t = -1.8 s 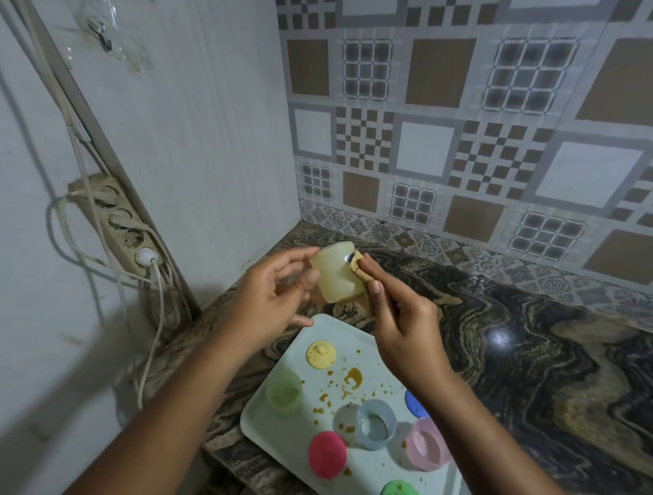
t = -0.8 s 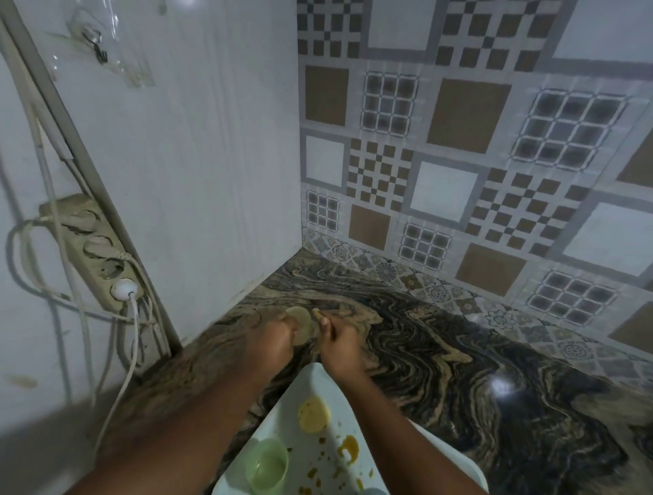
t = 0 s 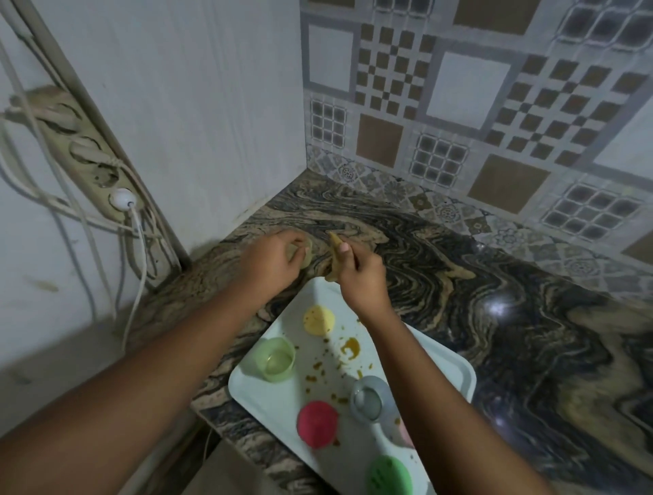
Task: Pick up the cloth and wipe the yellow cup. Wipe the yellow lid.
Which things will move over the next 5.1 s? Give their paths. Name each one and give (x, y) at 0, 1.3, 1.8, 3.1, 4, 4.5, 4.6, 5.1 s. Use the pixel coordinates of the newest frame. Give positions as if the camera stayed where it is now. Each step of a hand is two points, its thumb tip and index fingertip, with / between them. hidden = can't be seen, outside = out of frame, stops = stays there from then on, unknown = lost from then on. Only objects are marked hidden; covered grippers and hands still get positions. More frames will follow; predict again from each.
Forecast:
yellow lid with knob: (318, 320) (332, 289) (325, 263) (312, 276) (314, 271) (325, 279) (324, 275) (319, 274)
tan wiping cloth: (335, 253) (346, 279) (362, 270) (333, 281) (346, 285) (362, 256) (356, 272) (351, 277)
left hand: (305, 250)/(304, 238) (333, 290)/(329, 283) (312, 272)/(303, 247) (309, 293)/(300, 258) (307, 290)/(295, 254) (316, 304)/(307, 257) (314, 296)/(305, 256) (307, 290)/(303, 257)
right hand: (347, 243)/(333, 240) (354, 280)/(339, 274) (382, 266)/(368, 245) (346, 303)/(337, 275) (356, 288)/(347, 261) (375, 264)/(366, 243) (372, 269)/(358, 248) (361, 287)/(354, 259)

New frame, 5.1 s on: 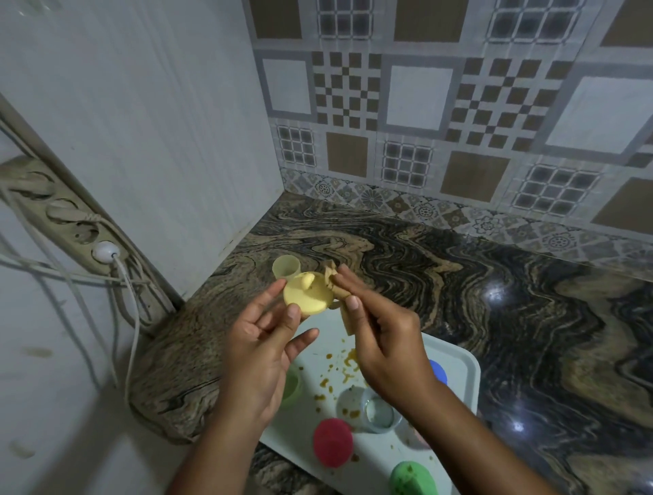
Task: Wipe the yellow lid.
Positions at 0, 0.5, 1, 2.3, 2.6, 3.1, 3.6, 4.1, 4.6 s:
yellow lid with knob: (307, 293) (312, 304) (309, 305) (302, 297) (304, 301) (308, 303) (302, 297) (308, 302) (299, 303)
tan wiping cloth: (338, 290) (339, 279) (333, 308) (339, 307) (321, 299) (340, 314) (321, 302) (343, 304) (320, 306)
left hand: (298, 310)/(289, 279) (298, 322)/(297, 285) (311, 324)/(290, 279) (301, 324)/(282, 284) (300, 328)/(286, 287) (289, 324)/(287, 298) (301, 328)/(283, 289) (293, 326)/(285, 291) (291, 326)/(281, 292)
right hand: (349, 298)/(337, 272) (354, 290)/(341, 269) (343, 305)/(327, 281) (351, 309)/(336, 283) (339, 323)/(326, 295) (349, 309)/(335, 281) (335, 328)/(321, 299) (354, 297)/(336, 274) (339, 327)/(323, 303)

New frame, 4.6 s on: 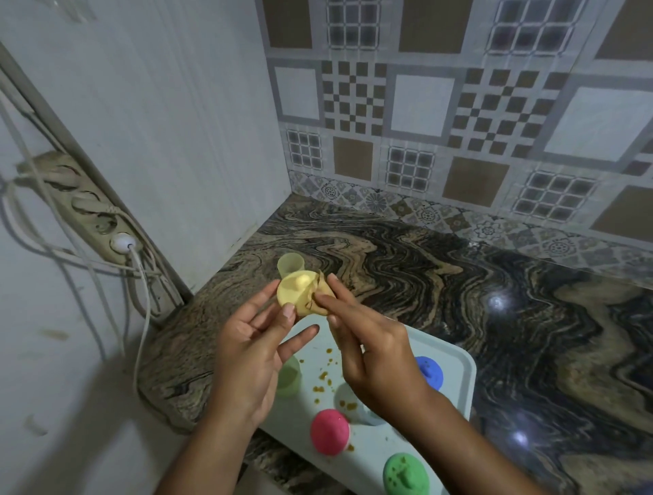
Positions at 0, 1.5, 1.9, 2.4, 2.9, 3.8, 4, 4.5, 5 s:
yellow lid with knob: (300, 292) (317, 307) (313, 294) (310, 299) (307, 292) (318, 306) (319, 306) (317, 312) (280, 247)
tan wiping cloth: (319, 294) (335, 276) (339, 301) (329, 288) (331, 283) (351, 292) (346, 312) (332, 318) (302, 241)
left hand: (292, 312)/(284, 281) (299, 323)/(302, 284) (306, 321)/(294, 278) (300, 317)/(296, 278) (292, 312)/(290, 280) (307, 329)/(303, 288) (308, 324)/(302, 288) (315, 302)/(311, 301) (282, 241)/(274, 240)
right hand: (337, 314)/(323, 291) (351, 295)/(339, 271) (346, 302)/(339, 272) (343, 312)/(326, 289) (349, 298)/(336, 273) (363, 288)/(348, 272) (355, 302)/(340, 284) (340, 309)/(329, 289) (315, 252)/(306, 235)

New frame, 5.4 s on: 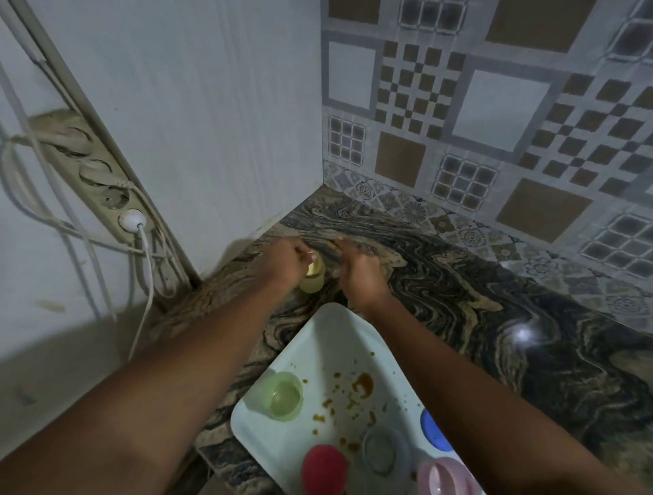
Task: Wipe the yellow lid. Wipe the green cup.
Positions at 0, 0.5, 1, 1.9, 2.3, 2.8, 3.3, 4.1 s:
yellow lid with knob: (313, 264) (317, 265) (317, 264) (313, 295) stops
tan wiping cloth: (334, 248) (341, 255) (341, 255) (318, 354) (318, 383) (347, 362) (320, 329) (370, 395)
green plastic cup: (281, 396) (281, 396) (281, 396) (281, 396) (282, 388) (310, 347) (305, 353) (288, 351)
left hand: (316, 256)/(311, 256) (316, 257)/(311, 257) (317, 269)/(312, 258) (298, 369)/(295, 353) (283, 412)/(285, 415) (307, 417)/(283, 313) (312, 418)/(284, 324) (295, 426)/(257, 329)
right hand: (346, 262)/(339, 244) (349, 258)/(345, 246) (347, 257)/(344, 245) (331, 347)/(317, 338) (329, 377)/(315, 368) (356, 348)/(332, 330) (337, 364)/(325, 319) (405, 397)/(388, 361)

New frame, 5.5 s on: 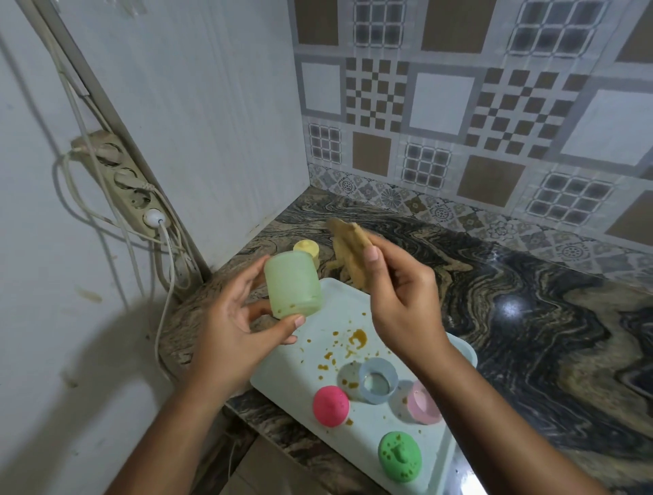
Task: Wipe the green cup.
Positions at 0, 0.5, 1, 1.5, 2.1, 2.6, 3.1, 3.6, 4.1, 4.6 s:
tan wiping cloth: (349, 251) (296, 265) (340, 298) (292, 250) (333, 289) (302, 223) (307, 263) (351, 241) (299, 244) (338, 295)
green plastic cup: (293, 284) (282, 279) (276, 270) (291, 282) (275, 253) (297, 260) (283, 247) (290, 254) (278, 253) (271, 249)
left hand: (302, 326)/(269, 257) (294, 319)/(267, 259) (286, 310)/(258, 250) (310, 317)/(271, 257) (290, 292)/(252, 234) (299, 301)/(276, 237) (298, 287)/(262, 227) (304, 292)/(265, 223) (298, 294)/(262, 232) (285, 289)/(248, 232)
right hand: (369, 249)/(357, 224) (316, 290)/(302, 265) (354, 300)/(339, 277) (314, 275)/(299, 248) (350, 301)/(336, 281) (325, 246)/(312, 217) (330, 292)/(314, 269) (368, 255)/(354, 227) (323, 272)/(306, 245) (352, 299)/(334, 278)

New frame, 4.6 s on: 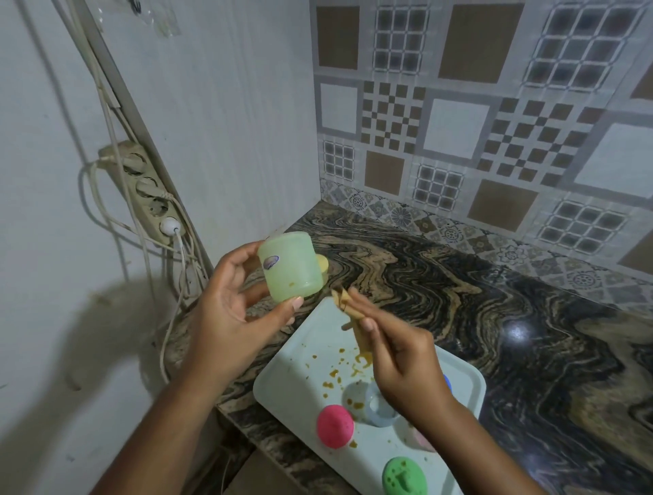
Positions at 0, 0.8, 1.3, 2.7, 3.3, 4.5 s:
tan wiping cloth: (351, 314) (315, 260) (329, 303) (324, 317) (348, 248) (361, 292)
green plastic cup: (291, 266) (309, 287) (298, 272) (296, 267) (315, 278) (303, 268)
left hand: (301, 306)/(267, 248) (324, 328)/(287, 257) (315, 313)/(277, 252) (311, 303)/(272, 243) (326, 320)/(293, 250) (309, 312)/(279, 239)
right hand: (365, 319)/(348, 297) (337, 288)/(323, 257) (347, 333)/(331, 306) (345, 339)/(325, 318) (365, 265)/(352, 235) (377, 296)/(361, 270)

